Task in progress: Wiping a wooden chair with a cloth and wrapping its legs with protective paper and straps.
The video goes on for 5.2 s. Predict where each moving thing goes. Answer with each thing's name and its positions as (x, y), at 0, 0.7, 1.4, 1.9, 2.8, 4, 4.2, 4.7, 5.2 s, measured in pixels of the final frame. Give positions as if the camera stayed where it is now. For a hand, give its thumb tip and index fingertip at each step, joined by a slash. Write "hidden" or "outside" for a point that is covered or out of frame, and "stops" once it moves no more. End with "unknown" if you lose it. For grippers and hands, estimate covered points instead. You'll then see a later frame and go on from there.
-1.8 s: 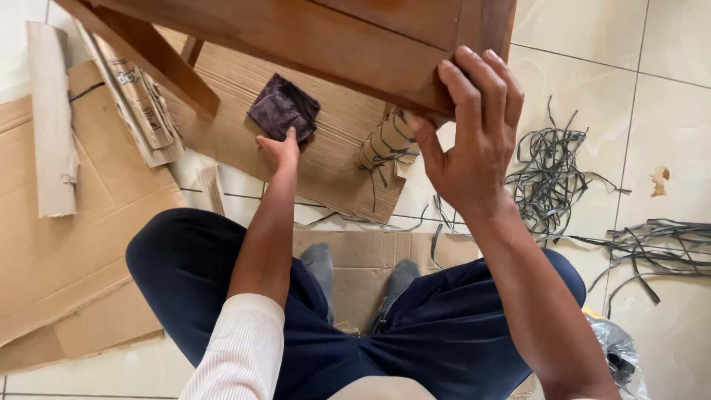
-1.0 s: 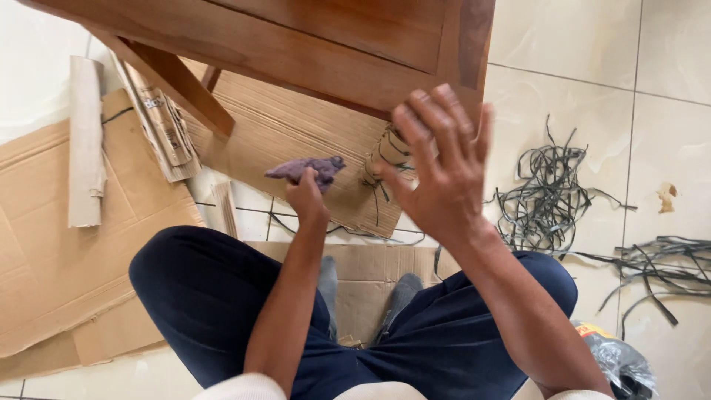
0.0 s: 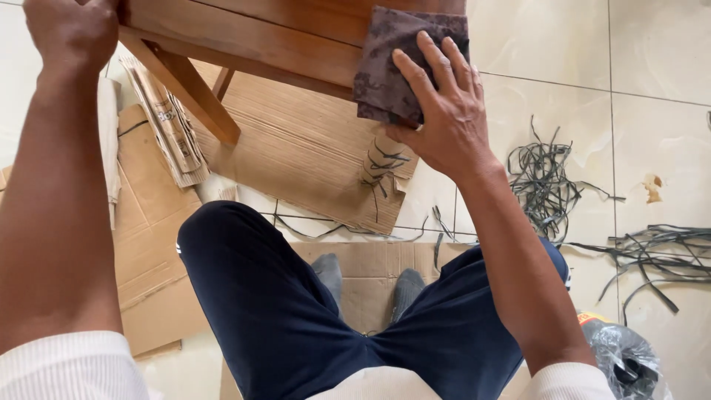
dark purple folded cloth: (409, 64) (471, 51) (491, 52) (390, 83) (246, 103) (293, 99) (422, 58) (477, 53) (422, 86)
carved wooden chair: (289, 39) (316, 47) (329, 33) (343, 14) stops
left hand: outside/(90, 1) (156, 48)/(142, 56) (172, 107)/(149, 94) (176, 90)/(124, 60) (147, 74)/(139, 34) (265, 119)/(217, 65) (292, 131)/(252, 76) (294, 133)/(261, 84) (264, 140)/(234, 94)
right hand: (392, 130)/(398, 57) (456, 93)/(473, 38) (468, 71)/(489, 31) (365, 131)/(366, 69) (226, 154)/(222, 92) (275, 168)/(262, 102) (390, 109)/(395, 51) (434, 90)/(452, 40) (391, 121)/(396, 73)

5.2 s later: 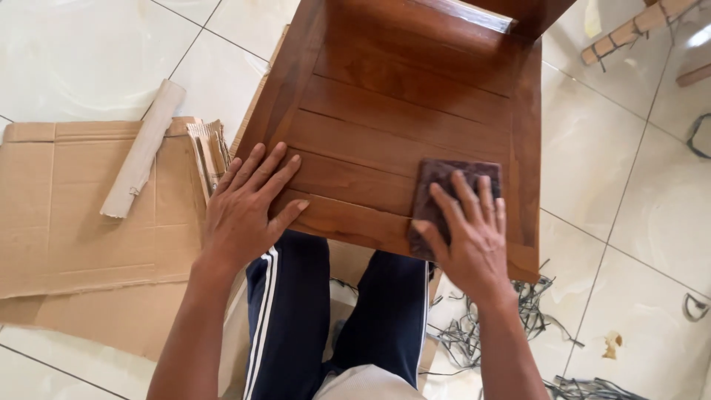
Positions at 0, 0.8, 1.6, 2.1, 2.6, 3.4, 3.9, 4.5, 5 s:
dark purple folded cloth: (457, 207) (485, 207) (477, 176) (331, 155) (390, 129) (311, 80) (411, 88) (486, 178) (482, 117)
left hand: (306, 203)/(296, 156) (271, 210)/(255, 207) (324, 208)/(295, 154) (312, 201)/(282, 145) (310, 204)/(290, 154) (315, 211)/(290, 154) (345, 201)/(328, 141) (425, 146)/(422, 96) (421, 148)/(423, 101)
right hand: (419, 224)/(438, 186) (448, 212)/(481, 174) (446, 175)/(473, 141) (304, 184)/(313, 132) (361, 143)/(381, 99) (281, 107)/(292, 56) (381, 90)/(405, 56) (457, 180)/(488, 146) (455, 111)/(485, 85)

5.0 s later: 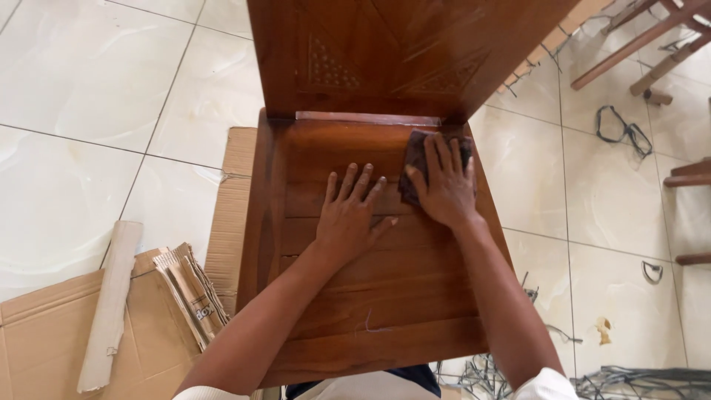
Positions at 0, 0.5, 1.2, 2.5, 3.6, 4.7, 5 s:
dark purple folded cloth: (438, 169) (418, 151) (335, 144) (311, 142) (453, 98) (423, 55) (381, 89)
left hand: (393, 218)/(381, 175) (380, 206)/(376, 179) (370, 187)/(362, 184) (332, 167)/(329, 149) (339, 155)/(331, 138) (338, 151)/(326, 124) (332, 140)/(319, 124)
right hand: (412, 171)/(431, 139) (393, 155)/(412, 122) (308, 158)/(321, 118) (286, 186)/(284, 136) (429, 106)/(462, 90) (379, 89)/(397, 51) (355, 119)/(353, 92)

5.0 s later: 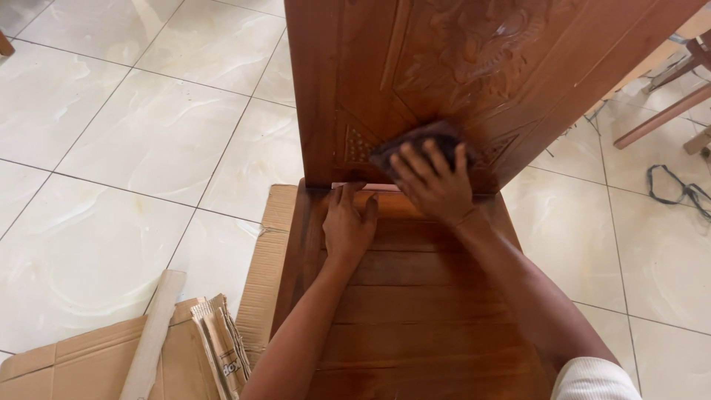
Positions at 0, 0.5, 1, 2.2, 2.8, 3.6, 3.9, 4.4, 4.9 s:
dark purple folded cloth: (422, 150) (403, 108) (345, 152) (422, 62) (517, 70) (533, 97) (623, 47) (586, 37) (505, 38)
left hand: (375, 197)/(362, 183) (367, 191)/(357, 184) (337, 184)/(353, 201) (358, 190)/(346, 184) (357, 192)/(346, 187) stops
right hand: (397, 177)/(396, 153) (371, 152)/(371, 115) (338, 182)/(312, 164) (384, 116)/(385, 70) (461, 112)/(482, 68) (485, 132)/(510, 95) (546, 80)/(602, 28) (516, 68)/(570, 4) (450, 92)/(464, 37)

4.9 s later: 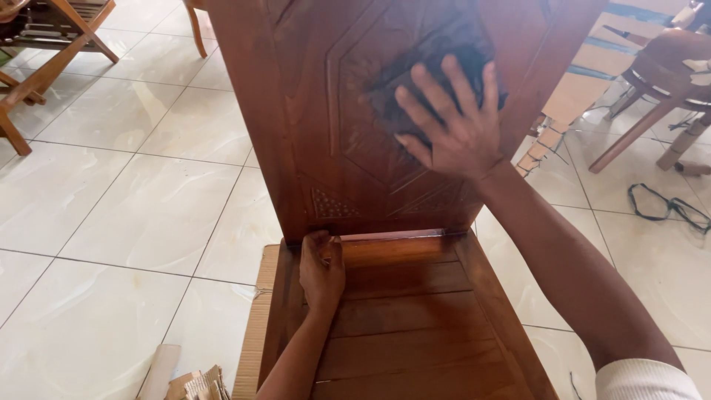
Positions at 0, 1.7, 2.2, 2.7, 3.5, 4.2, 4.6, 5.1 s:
dark purple folded cloth: (435, 83) hidden hidden (489, 36) (487, 74) (469, 95) (426, 41) (355, 134)

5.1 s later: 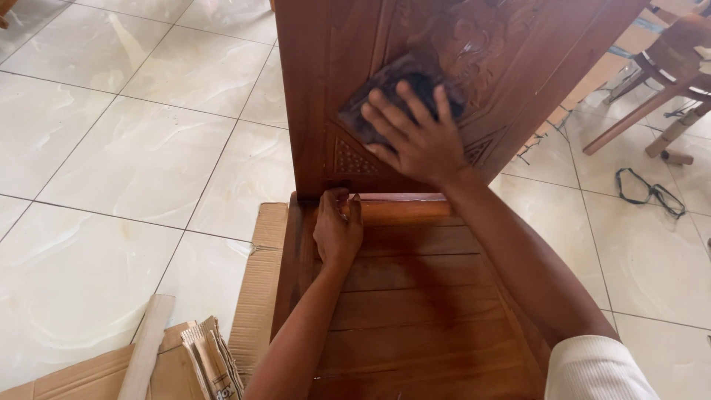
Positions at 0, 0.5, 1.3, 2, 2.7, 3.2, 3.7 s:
dark purple folded cloth: (400, 102) (415, 132) (419, 118) (398, 183) (403, 228) (388, 282) (518, 331)
left hand: (356, 197)/(344, 194) (357, 198)/(346, 195) (358, 195)/(346, 192) (358, 199)/(346, 194) (353, 207)/(341, 201) (365, 289)/(352, 258) outside/(339, 380)
right hand: (371, 143)/(371, 99) (383, 162)/(395, 127) (383, 152)/(399, 114) (392, 207)/(373, 186) (373, 253)/(384, 213) (365, 333)/(367, 280) (472, 345)/(496, 301)

